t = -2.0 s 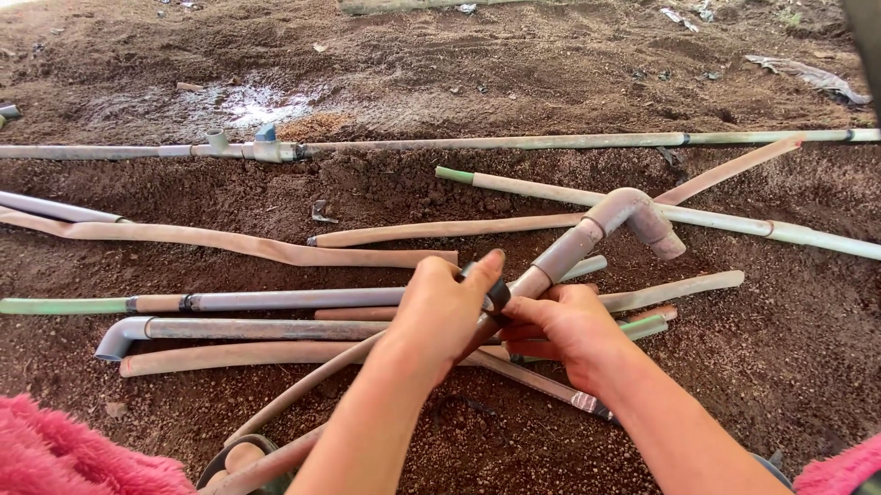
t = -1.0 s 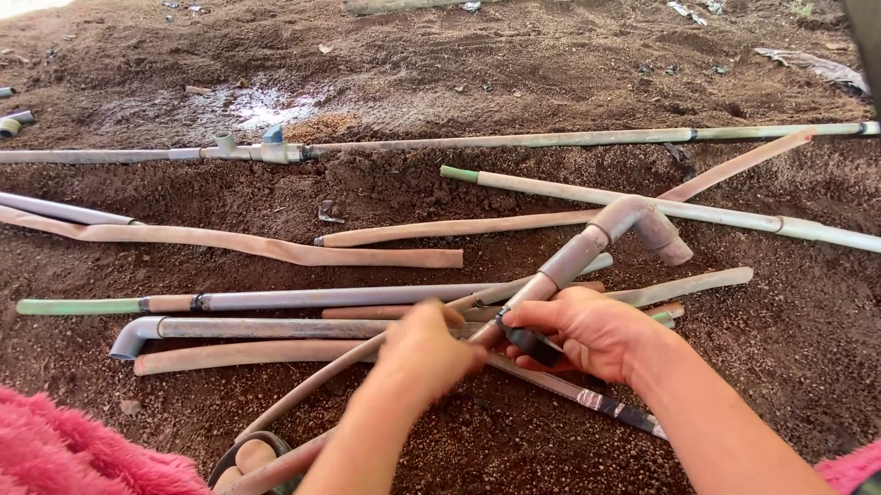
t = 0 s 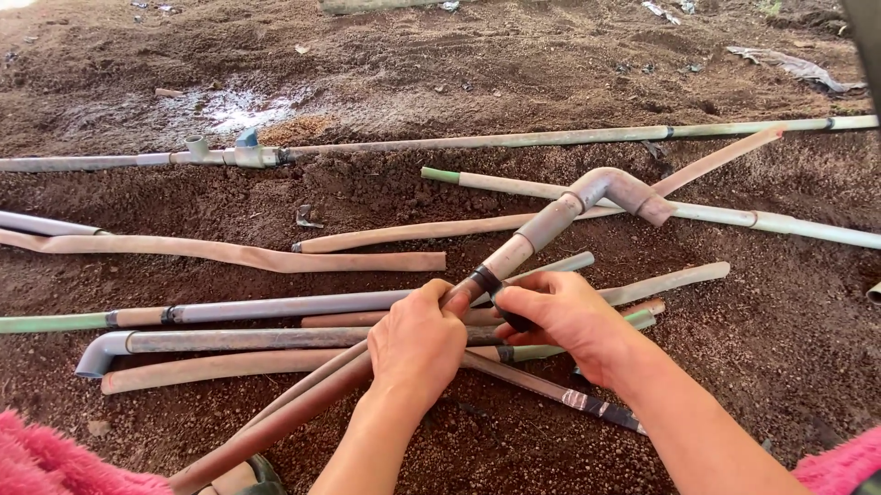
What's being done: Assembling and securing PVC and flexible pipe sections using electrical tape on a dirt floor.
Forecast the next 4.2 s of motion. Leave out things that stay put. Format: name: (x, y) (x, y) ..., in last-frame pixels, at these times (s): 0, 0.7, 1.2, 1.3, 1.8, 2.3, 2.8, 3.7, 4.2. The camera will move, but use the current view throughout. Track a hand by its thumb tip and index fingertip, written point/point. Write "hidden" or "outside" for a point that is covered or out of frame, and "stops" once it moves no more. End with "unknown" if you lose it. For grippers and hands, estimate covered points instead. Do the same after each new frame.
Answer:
long reddish hose with PVC elbow: (485, 279) (489, 279) (502, 326) (496, 324) (493, 323) (492, 319) (497, 311) (491, 329) (489, 299)
black electrical tape roll: (515, 316) (537, 295) hidden hidden hidden (460, 288) (479, 295) (529, 357) (513, 342)
left hand: (454, 296)/(461, 302) (470, 289)/(476, 318) (480, 315)/(493, 353) (471, 302)/(483, 335) (483, 295)/(450, 302) (454, 266)/(415, 285) (476, 267)/(434, 281) (504, 383)/(469, 353) (479, 334)/(472, 326)
right hand: (486, 296)/(497, 297) (496, 291)/(523, 284) (501, 291)/(517, 304) (495, 289)/(513, 301) (490, 301)/(501, 302) (489, 298)/(500, 301) (482, 295)/(502, 308) (486, 343)/(494, 333) (482, 326)/(494, 322)

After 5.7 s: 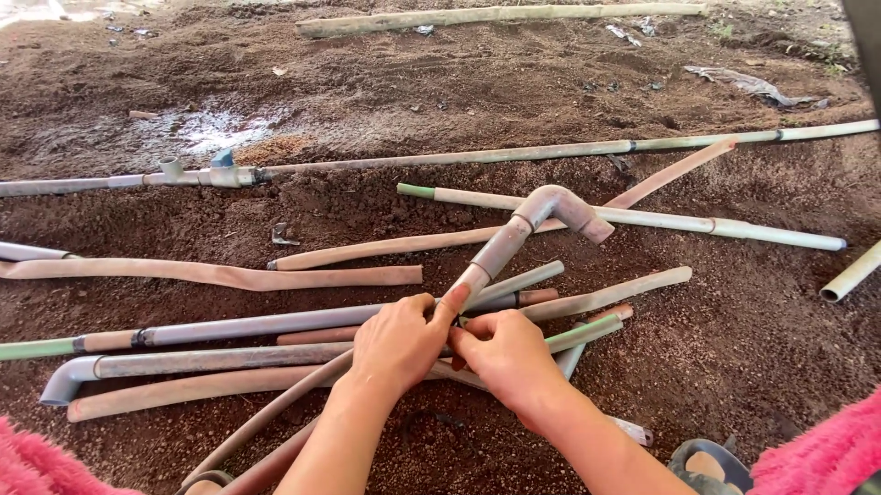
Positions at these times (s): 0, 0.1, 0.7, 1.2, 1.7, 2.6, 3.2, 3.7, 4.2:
long reddish hose with PVC elbow: (458, 300) (461, 291) (473, 303) (469, 311) (465, 305) (446, 321) (430, 314) (431, 299) (467, 319)
black electrical tape roll: hidden hidden (467, 368) hidden hidden (337, 410) (449, 370) (511, 347) (516, 317)
left hand: (464, 284)/(437, 339) (459, 277)/(438, 339) (475, 276)/(457, 338) (454, 287)/(444, 332) (447, 276)/(445, 326) (438, 286)/(439, 326) (445, 329)/(435, 330) (454, 324)/(431, 317) (452, 339)/(466, 351)
right hand: (447, 330)/(457, 369) (440, 328)/(458, 369) (465, 341)/(449, 362) (459, 350)/(460, 385) (461, 340)/(485, 372) (435, 344)/(437, 376) (576, 356)/(560, 378) (489, 318)/(495, 330) (530, 268)/(515, 281)

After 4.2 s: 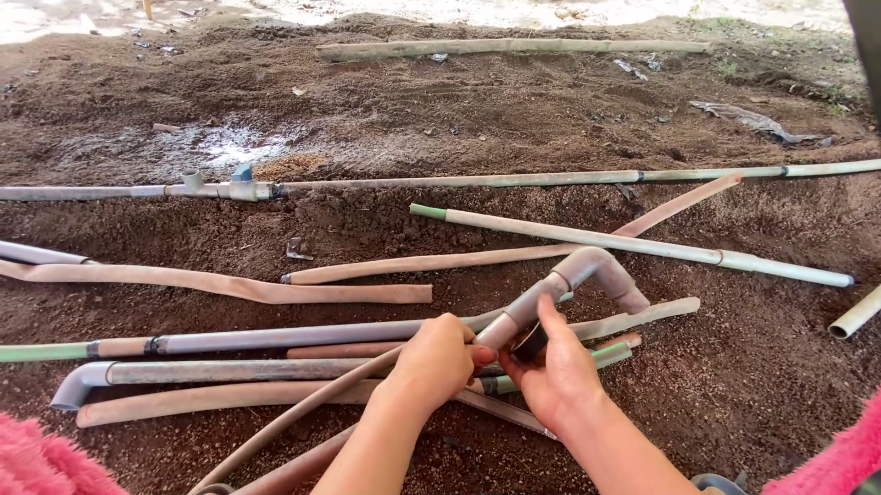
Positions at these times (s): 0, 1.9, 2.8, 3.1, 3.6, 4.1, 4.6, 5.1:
long reddish hose with PVC elbow: (482, 344) (599, 338) (507, 308) (519, 318) (520, 284) (436, 229) stops
black electrical tape roll: (530, 344) (758, 320) (712, 356) (719, 339) (701, 338) (566, 321) (503, 363) (428, 427)
short brown hose joined to grey pipe: (385, 359) (385, 359) (385, 359) (385, 359) (385, 359) (445, 332) (448, 308) (458, 252)
strip of old black tape: hidden (447, 332) (447, 332) (447, 332) (447, 332) (446, 334) (454, 313) (466, 253)
left hand: (467, 363)/(480, 376) (142, 481)/(146, 475) (353, 282)/(327, 281) (365, 314)/(359, 320) (369, 278)/(339, 290) (430, 349)/(416, 332) (416, 313)/(422, 314) (436, 274)/(442, 282)
right hand: (546, 296)/(529, 308) (724, 331)/(720, 295) (681, 343)/(671, 344) (682, 319)/(682, 326) (677, 320)/(673, 337) (530, 329)/(543, 337) (496, 397)/(498, 401) (456, 331)/(475, 325)

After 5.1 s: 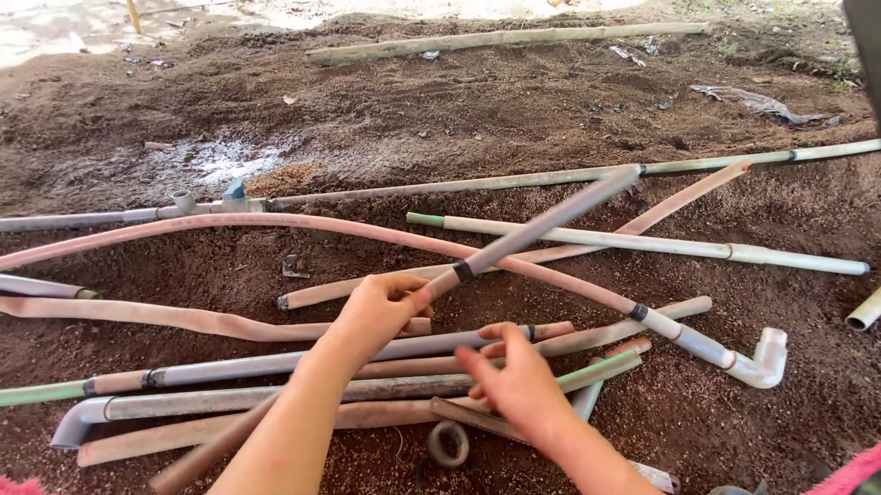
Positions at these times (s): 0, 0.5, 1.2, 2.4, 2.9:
short brown hose joined to grey pipe: (452, 278) (484, 305) (454, 276) (453, 279) (447, 303)
strip of old black tape: (463, 271) (496, 309) (474, 293) hidden (485, 351)
left hand: (433, 290)/(440, 297) (459, 325)/(462, 312) (427, 287)/(458, 304) (429, 267)/(452, 305) (431, 276)/(438, 323)
right hand: (458, 349)/(478, 339) (505, 311)/(501, 316) (482, 308)/(473, 314) (479, 333)/(503, 315) (447, 375)/(465, 344)

